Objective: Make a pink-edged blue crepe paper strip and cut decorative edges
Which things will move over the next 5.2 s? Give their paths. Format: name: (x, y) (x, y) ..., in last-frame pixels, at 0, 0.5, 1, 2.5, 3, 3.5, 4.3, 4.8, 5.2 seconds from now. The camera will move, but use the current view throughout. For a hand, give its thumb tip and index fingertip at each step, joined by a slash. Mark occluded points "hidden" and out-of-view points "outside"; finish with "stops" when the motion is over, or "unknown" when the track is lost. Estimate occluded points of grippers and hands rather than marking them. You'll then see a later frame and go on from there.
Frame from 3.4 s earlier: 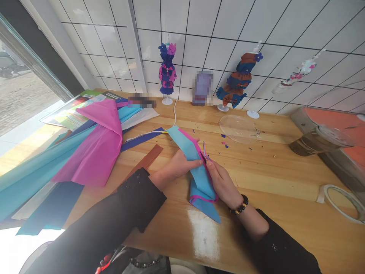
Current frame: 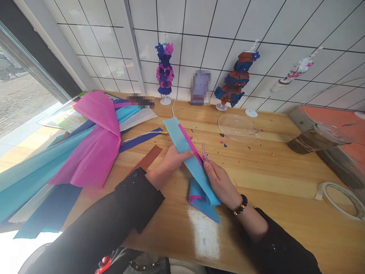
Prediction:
light blue crepe paper strip with pink edge: (197, 171) (197, 173) (199, 174) (199, 176) (199, 176) (199, 176) (200, 178) (202, 182) (202, 182)
left hand: (196, 152)/(194, 142) (199, 156)/(196, 142) (200, 157)/(198, 144) (201, 157)/(198, 143) (200, 157)/(197, 141) (200, 157)/(196, 141) (197, 153)/(194, 141) (202, 159)/(199, 143) (201, 159)/(199, 143)

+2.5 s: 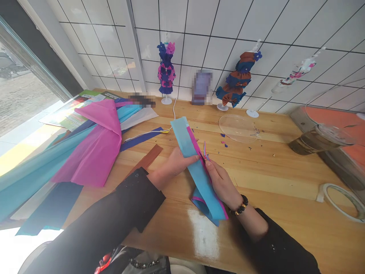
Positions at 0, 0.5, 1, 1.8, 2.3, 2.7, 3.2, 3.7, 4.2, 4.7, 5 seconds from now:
light blue crepe paper strip with pink edge: (200, 176) (200, 176) (200, 176) (200, 178) (203, 181) (203, 182) (203, 181) (203, 184) (204, 187) stops

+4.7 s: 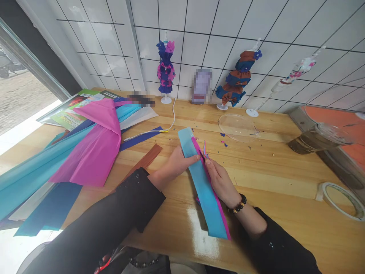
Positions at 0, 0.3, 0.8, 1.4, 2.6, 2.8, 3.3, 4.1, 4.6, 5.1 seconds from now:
light blue crepe paper strip with pink edge: (204, 186) (204, 187) (204, 191) (204, 190) (204, 192) (203, 193) (204, 193) (203, 195) stops
left hand: (201, 157)/(200, 147) (200, 155)/(199, 148) (201, 156)/(199, 145) (202, 156)/(199, 148) (203, 158)/(201, 145) (203, 157)/(201, 147) (204, 158)/(202, 149) (201, 156)/(198, 140) stops

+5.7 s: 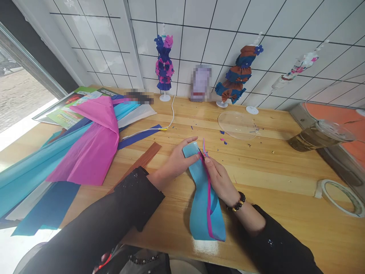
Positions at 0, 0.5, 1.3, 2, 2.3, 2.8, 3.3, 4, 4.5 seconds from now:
light blue crepe paper strip with pink edge: (203, 196) (203, 196) (202, 197) (202, 197) (202, 197) (201, 197) (197, 198) (195, 199) (194, 199)
right hand: (205, 159)/(196, 160) (206, 159)/(196, 158) (206, 159)/(197, 162) (205, 159)/(198, 164) (205, 159)/(198, 165) (206, 158)/(198, 163) (206, 159)/(198, 163) (207, 159)/(202, 168) (208, 158)/(204, 170)

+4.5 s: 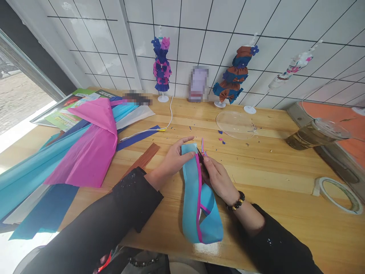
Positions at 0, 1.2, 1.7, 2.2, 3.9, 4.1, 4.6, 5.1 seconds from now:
light blue crepe paper strip with pink edge: (193, 199) (188, 199) (188, 199) (188, 199) (174, 220) (174, 222) (175, 213) (178, 223)
black and yellow thread snips: (201, 158) (200, 158) (200, 158) (200, 158) (252, 149) (253, 149) (255, 157) (255, 157)
thin pink paper trimming: (203, 147) (202, 147) (202, 147) (203, 147) (227, 150) stops
left hand: (197, 153)/(194, 138) (194, 149)/(193, 138) (195, 150)/(193, 138) (195, 151)/(193, 139) (192, 154)/(189, 135) (191, 152)/(189, 133) (186, 146)/(182, 130) (178, 140)/(172, 126)
right hand: (206, 158)/(202, 170) (204, 158)/(201, 171) (205, 158)/(202, 172) (204, 158)/(201, 171) (252, 150)/(257, 148) (249, 151)/(255, 148) (198, 248)/(190, 217) outside

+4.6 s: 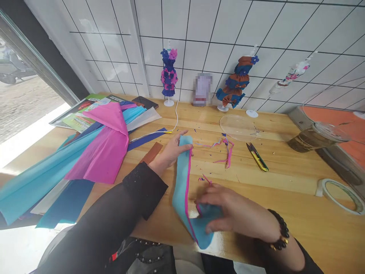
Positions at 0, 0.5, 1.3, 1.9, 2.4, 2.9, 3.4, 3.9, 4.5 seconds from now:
light blue crepe paper strip with pink edge: (184, 207) (187, 215) (178, 230) (183, 223) (163, 163) (161, 159) (155, 158) (155, 158) (150, 160)
left hand: (193, 146)/(189, 131) (185, 140)/(179, 128) (200, 161)/(199, 137) (204, 178)/(207, 171) (143, 181)/(163, 155) (141, 157)/(144, 140) (211, 178)/(208, 164) (211, 177)/(209, 165) (203, 168)/(199, 158)
right hand: (206, 236)/(197, 211) outside/(199, 270) (202, 144)/(200, 151) (229, 148)/(228, 153) (230, 152)/(229, 159) (218, 156)/(218, 159) (216, 157)/(218, 158) (219, 156)/(217, 154) (230, 157)/(226, 155)

